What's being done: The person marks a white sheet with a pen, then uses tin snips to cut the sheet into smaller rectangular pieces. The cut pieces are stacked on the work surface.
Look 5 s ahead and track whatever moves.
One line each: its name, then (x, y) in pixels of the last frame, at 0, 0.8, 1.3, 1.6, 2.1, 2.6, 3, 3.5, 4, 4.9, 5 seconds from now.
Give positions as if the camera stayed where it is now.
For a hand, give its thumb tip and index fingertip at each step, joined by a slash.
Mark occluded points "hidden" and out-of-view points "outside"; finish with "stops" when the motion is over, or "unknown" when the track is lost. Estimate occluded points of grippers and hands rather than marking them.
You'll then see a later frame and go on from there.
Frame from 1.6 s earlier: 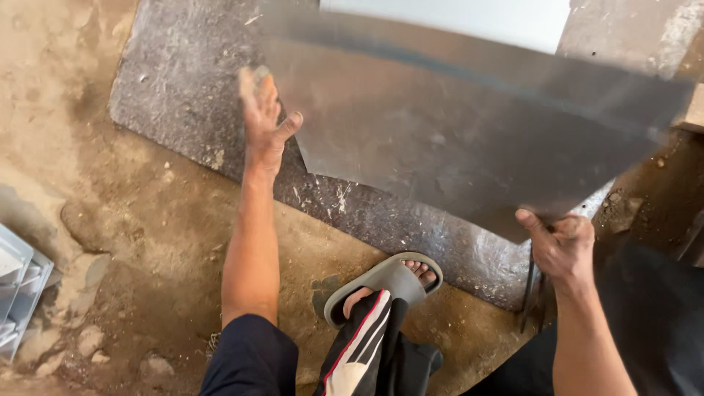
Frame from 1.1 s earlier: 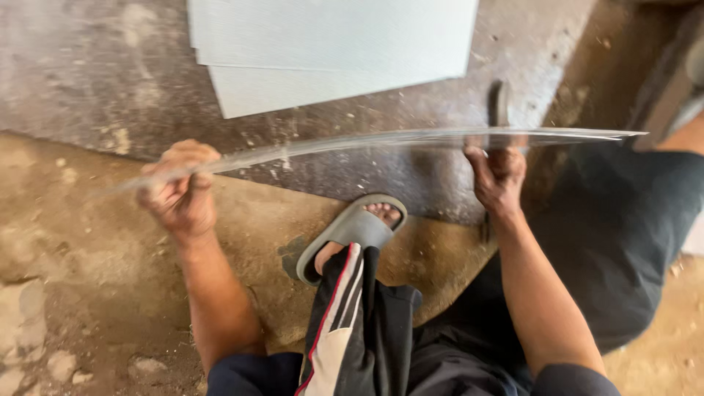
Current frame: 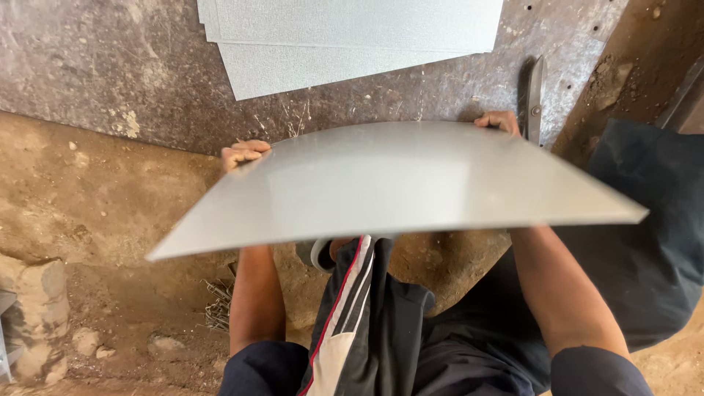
thin bunch of galvanized metal sheets: (385, 181) (342, 90) (345, 102) (345, 101) (343, 100) (350, 105) (329, 105) (318, 95) (335, 106) stops
long-handled tin snips: (532, 132) (532, 132) (532, 132) (532, 132) (532, 132) (532, 132) (532, 132) (526, 148) (519, 147) (436, 183) (434, 182)
left hand: (269, 154)/(252, 155) (241, 145)/(217, 127) (269, 164)/(230, 129) (265, 162)/(227, 129) (358, 170)/(353, 150) (405, 133)/(427, 135) (402, 128)/(408, 122) (400, 126)/(405, 115) (403, 125)/(412, 121) stops
right hand: (472, 126)/(482, 118) (451, 110)/(486, 77) (455, 129)/(483, 83) (459, 127)/(479, 86) (461, 126)/(480, 85) (471, 128)/(494, 77) (475, 133)/(499, 87) (505, 193)/(531, 194) (532, 188)/(502, 196) (433, 233)/(426, 224) (433, 229)/(428, 219)

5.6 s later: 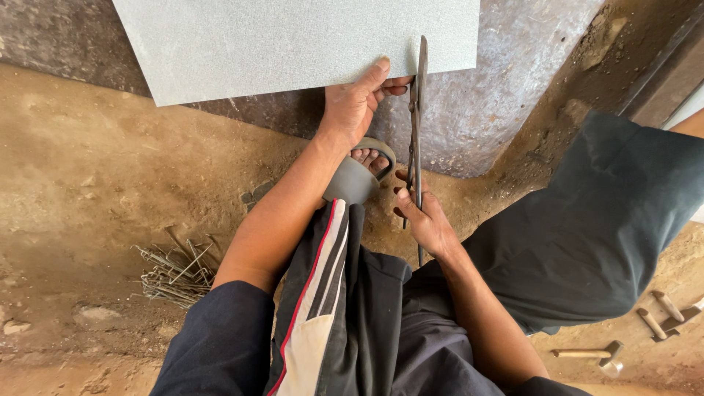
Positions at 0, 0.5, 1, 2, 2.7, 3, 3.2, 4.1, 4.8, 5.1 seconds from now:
thin bunch of galvanized metal sheets: (299, 37) (299, 33) (301, 37) (297, 35) (293, 35) (294, 32) (295, 31) outside outside outside
long-handled tin snips: (417, 137) (417, 138) (417, 133) (446, 137) (471, 134) (468, 134) (464, 135) (436, 132) (455, 102) (457, 103)
left hand: (384, 65)/(391, 57) (385, 64)/(393, 57) (386, 63)/(394, 58) (383, 68)/(394, 63) (382, 73)/(389, 69) (380, 74)/(389, 71) (380, 76)/(388, 70) (447, 32)/(444, 24) (466, 26)/(470, 27) (470, 25)/(473, 28)
right hand: (402, 190)/(400, 171) (403, 185)/(406, 199) (406, 181)/(400, 182) (462, 194)/(447, 180) (482, 173)/(498, 177) (477, 170)/(473, 154) (471, 171)/(480, 164) (406, 181)/(406, 157) (415, 158)/(416, 135) (414, 155)/(415, 145)

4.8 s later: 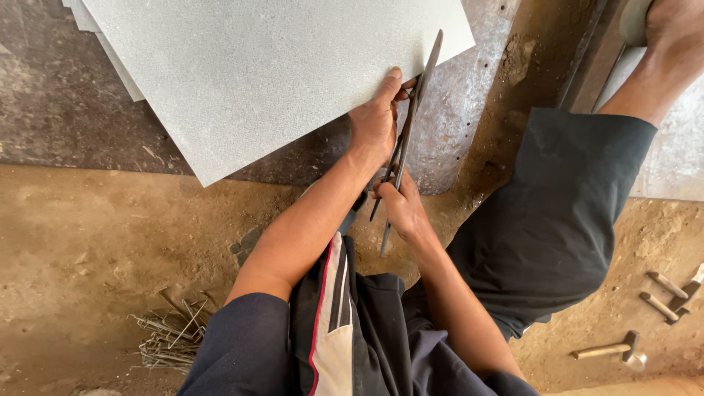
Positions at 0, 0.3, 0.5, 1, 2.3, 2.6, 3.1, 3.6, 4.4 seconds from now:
thin bunch of galvanized metal sheets: (269, 61) (270, 60) (269, 62) (262, 61) (324, 66) (343, 63) (322, 80) (334, 81) (304, 78)
long-handled tin snips: (406, 132) (407, 133) (409, 128) (408, 141) (407, 168) stops
left hand: (399, 71)/(404, 70) (401, 69)/(406, 71) (399, 70)/(405, 69) (391, 72)/(388, 65) (214, 149)/(209, 135) (245, 135)/(239, 128) (269, 160)/(217, 130) (273, 153)/(220, 133) (270, 154)/(218, 132)
right hand: (382, 186)/(380, 165) (381, 184)/(381, 175) (383, 182)/(381, 173) (390, 197)/(382, 181) (432, 49)/(458, 51) (448, 44)/(445, 51) (379, 88)/(386, 76) (416, 134)/(427, 118) (400, 212)/(410, 212)

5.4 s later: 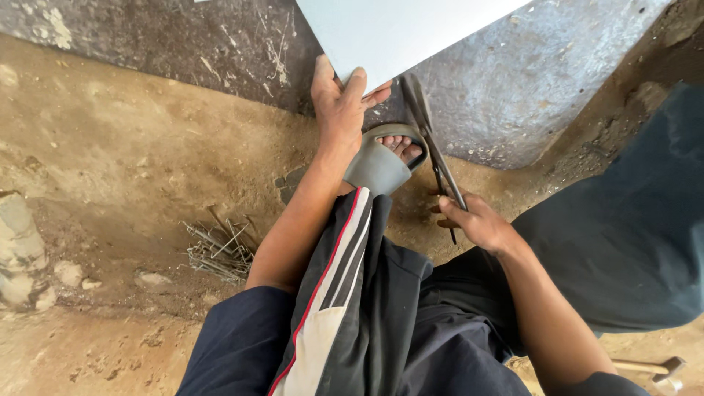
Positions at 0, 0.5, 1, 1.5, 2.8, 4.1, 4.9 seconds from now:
long-handled tin snips: (433, 154) (427, 139) (426, 135) (428, 132) (455, 109) (444, 162) (432, 146)
left hand: (361, 68)/(355, 59) (361, 68)/(356, 59) (361, 69)/(356, 59) (361, 69)/(357, 59) (356, 72)/(354, 62) (417, 81)/(409, 58) (423, 83)/(414, 58)
right hand: (442, 198)/(435, 192) (431, 176)/(432, 178) (431, 173)/(440, 186) (431, 168)/(437, 181) (486, 132)/(499, 148) (438, 201)/(427, 190) (424, 181)/(417, 172)

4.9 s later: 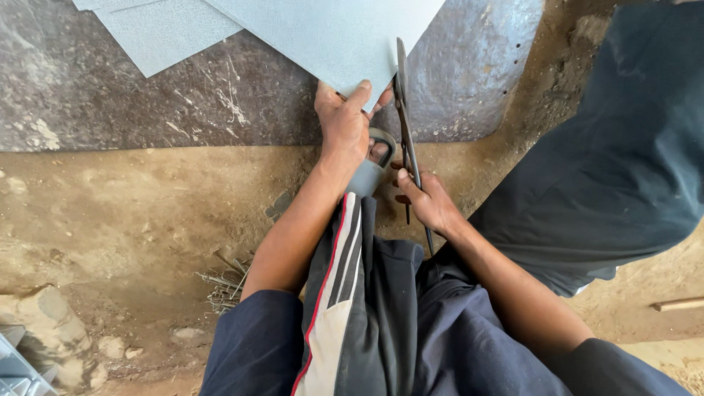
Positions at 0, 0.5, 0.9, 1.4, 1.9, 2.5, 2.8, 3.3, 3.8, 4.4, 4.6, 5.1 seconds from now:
thin bunch of galvanized metal sheets: (336, 31) (335, 34) (329, 30) (326, 30) (324, 11) outside outside outside outside (218, 23) (218, 12) outside
long-handled tin snips: (407, 137) (406, 133) (405, 133) (405, 130) (414, 141) (420, 145) (451, 114) (436, 118) stops
left hand: (367, 83)/(353, 64) (368, 82)/(353, 66) (369, 84)/(352, 63) (370, 86)/(353, 66) (369, 85)/(353, 62) (339, 66)/(325, 40) (306, 37)/(304, 20) (330, 106)/(330, 110) (296, 33)/(290, 19) (299, 106)/(303, 102) (332, 89)/(351, 95) (124, 96)/(79, 86)
right hand: (401, 172)/(396, 166) (398, 166)/(398, 165) (396, 166)/(403, 177) (392, 160)/(400, 173) (406, 171)/(392, 166) (426, 185)/(414, 180) (438, 155)/(456, 161) (426, 91)/(424, 92) (442, 122)/(444, 129) (410, 14)/(389, 44) (379, 36)/(379, 43) (357, 41)/(370, 33)

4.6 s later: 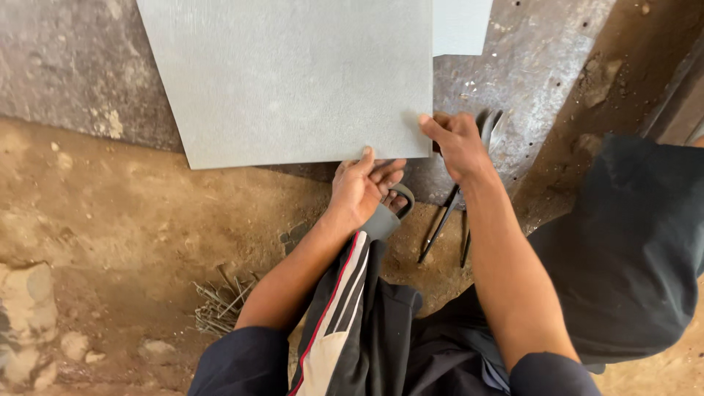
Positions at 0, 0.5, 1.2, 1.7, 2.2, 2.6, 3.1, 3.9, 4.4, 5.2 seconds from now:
thin bunch of galvanized metal sheets: (297, 72) (297, 62) (356, 101) (353, 91) (356, 107) (318, 71) (323, 94) (329, 109) (340, 102) (318, 101)
left hand: (371, 148)/(385, 157) (195, 114)/(162, 98) (224, 147)/(203, 149) (237, 122)/(214, 126) (249, 130)/(224, 135) (236, 134)/(218, 129) (238, 151)/(208, 130) (255, 171)/(204, 133) (249, 164)/(198, 128) (350, 151)/(341, 121)
right hand: (420, 118)/(416, 122) (401, 118)/(412, 114) (458, 84)/(462, 84) (445, 78)/(458, 86) (459, 83)/(461, 82) (442, 102)/(448, 95) (441, 117)/(463, 86) (450, 131)/(462, 95) stops

